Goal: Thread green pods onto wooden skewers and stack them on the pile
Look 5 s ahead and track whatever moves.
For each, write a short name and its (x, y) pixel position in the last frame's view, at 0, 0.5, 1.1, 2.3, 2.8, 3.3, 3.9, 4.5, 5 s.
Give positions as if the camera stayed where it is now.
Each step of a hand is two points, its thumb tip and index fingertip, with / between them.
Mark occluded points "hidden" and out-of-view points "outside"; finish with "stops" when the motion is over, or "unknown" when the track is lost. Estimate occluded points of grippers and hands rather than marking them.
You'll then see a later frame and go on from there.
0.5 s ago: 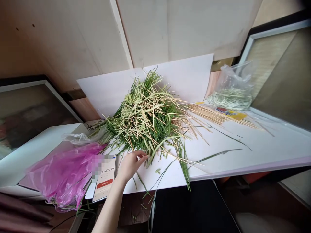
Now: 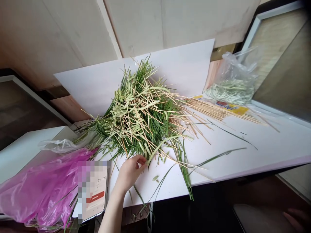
long green bean pod: (159, 146) (163, 150) (157, 174) (173, 169) (186, 165) (190, 164) (191, 160) (186, 138) (176, 163)
left hand: (146, 165)/(146, 164) (149, 166)/(150, 169) (150, 167)/(152, 175) (159, 174)/(157, 179) (169, 177)/(162, 197) (177, 177)/(176, 197) (179, 180)/(175, 190) (152, 169)/(151, 174) (151, 176)/(149, 171)

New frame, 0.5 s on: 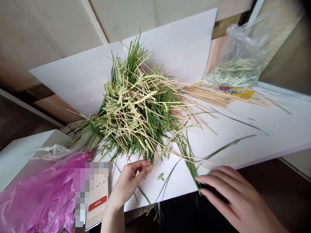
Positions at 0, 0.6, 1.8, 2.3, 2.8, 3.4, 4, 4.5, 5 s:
long green bean pod: (166, 146) (162, 174) (179, 167) (194, 163) (201, 164) (200, 157) (191, 132) (182, 160) (167, 168)
left hand: (152, 167)/(153, 168) (153, 169)/(156, 176) (165, 174)/(162, 179) (176, 180)/(170, 202) (188, 182)/(187, 204) (189, 182)/(185, 195) (155, 169)/(155, 174) (155, 177)/(153, 171) (152, 174)/(150, 176)
right hand: (199, 185)/(191, 182) (161, 169)/(160, 174) (172, 171)/(171, 177) (180, 173)/(176, 175) (194, 175)/(191, 174) (190, 166)/(189, 167) (190, 143)/(183, 143) (170, 168)/(149, 152) (161, 172)/(156, 170)

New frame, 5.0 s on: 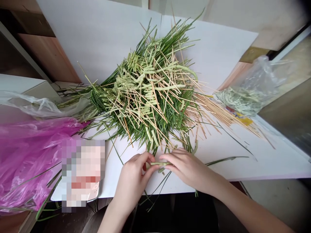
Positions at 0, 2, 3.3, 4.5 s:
long green bean pod: (175, 162) hidden (177, 170) hidden
left hand: (158, 164)/(155, 165) (184, 178)/(186, 194) (177, 172)/(174, 175) (157, 162)/(158, 157)

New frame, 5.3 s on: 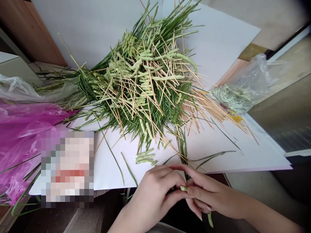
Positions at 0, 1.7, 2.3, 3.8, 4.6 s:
long green bean pod: (197, 197) hidden (188, 174) (175, 172) (184, 178)
left hand: (191, 192)/(184, 193) (209, 203)/(210, 229) (146, 151)/(147, 146) (175, 173)/(178, 182) (184, 176)/(183, 190)
right hand: (182, 185)/(169, 172) (231, 160)/(229, 162) (189, 181)/(175, 163) (172, 170)/(181, 183) (188, 176)/(191, 177)

